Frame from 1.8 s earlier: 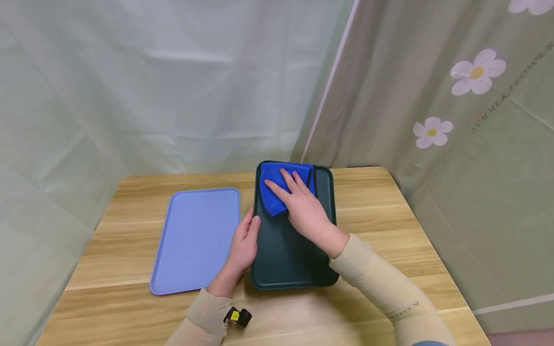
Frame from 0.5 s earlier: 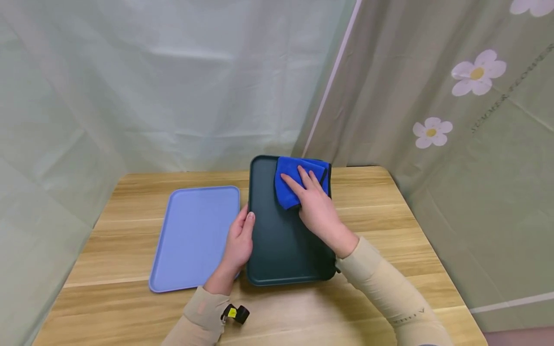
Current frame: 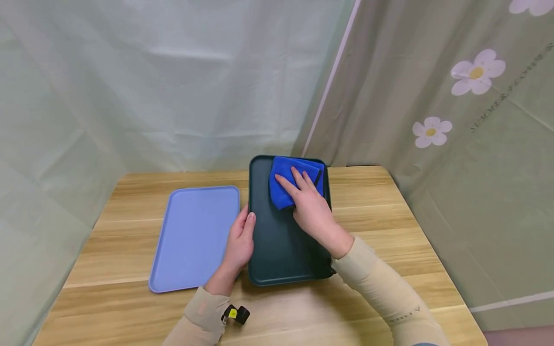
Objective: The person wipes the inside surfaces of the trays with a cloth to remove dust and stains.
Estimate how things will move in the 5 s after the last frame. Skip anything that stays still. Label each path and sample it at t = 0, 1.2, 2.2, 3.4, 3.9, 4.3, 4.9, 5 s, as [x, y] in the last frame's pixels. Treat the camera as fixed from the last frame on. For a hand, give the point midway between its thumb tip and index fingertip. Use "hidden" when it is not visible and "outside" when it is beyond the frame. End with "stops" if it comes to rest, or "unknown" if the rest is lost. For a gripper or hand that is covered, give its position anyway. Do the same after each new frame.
folded blue cloth: [295, 182] [276, 193] [289, 188] [283, 190] [274, 193] [273, 195] [280, 195] [283, 194]
right hand: [277, 190] [260, 206] [274, 198] [265, 200] [257, 207] [256, 211] [265, 211] [267, 210]

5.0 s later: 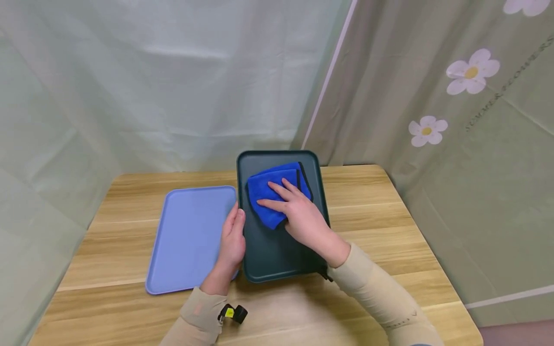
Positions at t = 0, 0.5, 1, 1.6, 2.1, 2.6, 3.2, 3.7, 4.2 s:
folded blue cloth: [280, 194] [288, 193] [288, 193] [272, 200] [266, 203] [268, 204] [269, 202] [284, 194] [288, 194]
right hand: [264, 210] [273, 204] [271, 203] [256, 214] [252, 221] [254, 222] [246, 221] [257, 207] [259, 207]

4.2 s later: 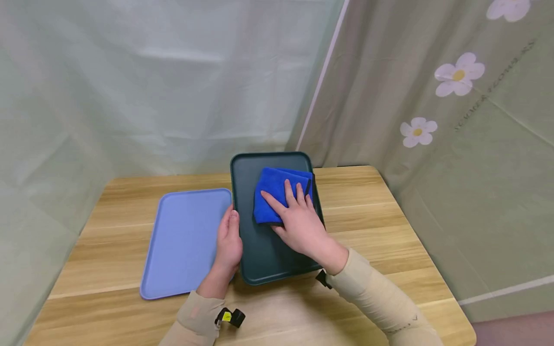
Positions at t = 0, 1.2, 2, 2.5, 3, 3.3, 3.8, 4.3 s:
folded blue cloth: [284, 196] [263, 212] [280, 205] [279, 208] [273, 212] [264, 218] [260, 217] [267, 213]
right hand: [256, 210] [242, 233] [257, 219] [259, 222] [254, 228] [249, 237] [244, 240] [254, 232]

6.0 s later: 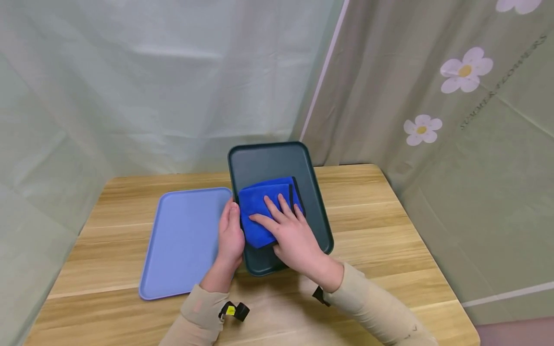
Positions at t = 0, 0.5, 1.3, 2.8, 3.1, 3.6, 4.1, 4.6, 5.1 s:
folded blue cloth: [270, 210] [266, 214] [275, 214] [269, 218] [267, 221] [273, 220] [290, 211] [279, 218] [269, 222]
right hand: [253, 228] [252, 237] [263, 233] [253, 238] [257, 245] [265, 242] [276, 227] [261, 235] [257, 245]

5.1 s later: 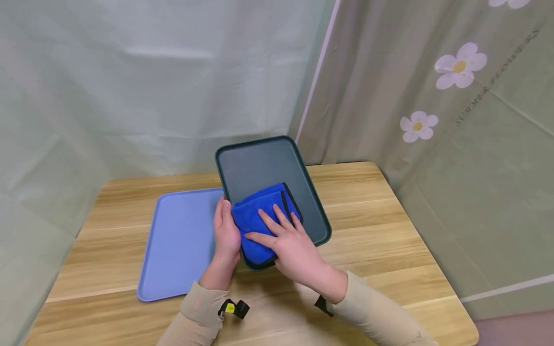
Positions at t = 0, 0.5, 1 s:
folded blue cloth: [266, 222] [274, 218] [284, 212]
right hand: [253, 245] [268, 238] [274, 231]

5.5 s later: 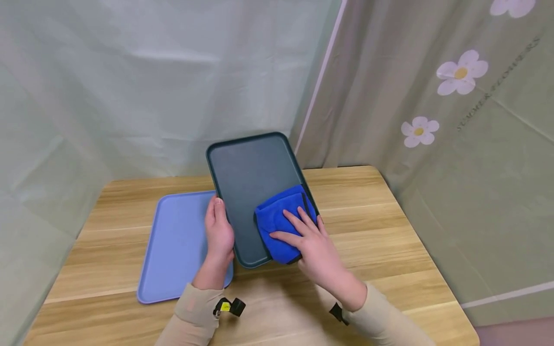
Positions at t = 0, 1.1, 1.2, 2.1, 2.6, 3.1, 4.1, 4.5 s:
dark green tray: [263, 199] [267, 199] [268, 199] [270, 201] [270, 199] [273, 202] [280, 204] [279, 210]
folded blue cloth: [286, 222] [264, 215] [269, 214] [267, 215] [270, 209] [286, 202] [274, 202] [289, 199]
left hand: [208, 194] [212, 195] [211, 195] [213, 195] [216, 194] [220, 194] [224, 197] [223, 201]
right hand: [279, 244] [254, 237] [257, 236] [256, 236] [258, 230] [272, 217] [259, 220] [271, 213]

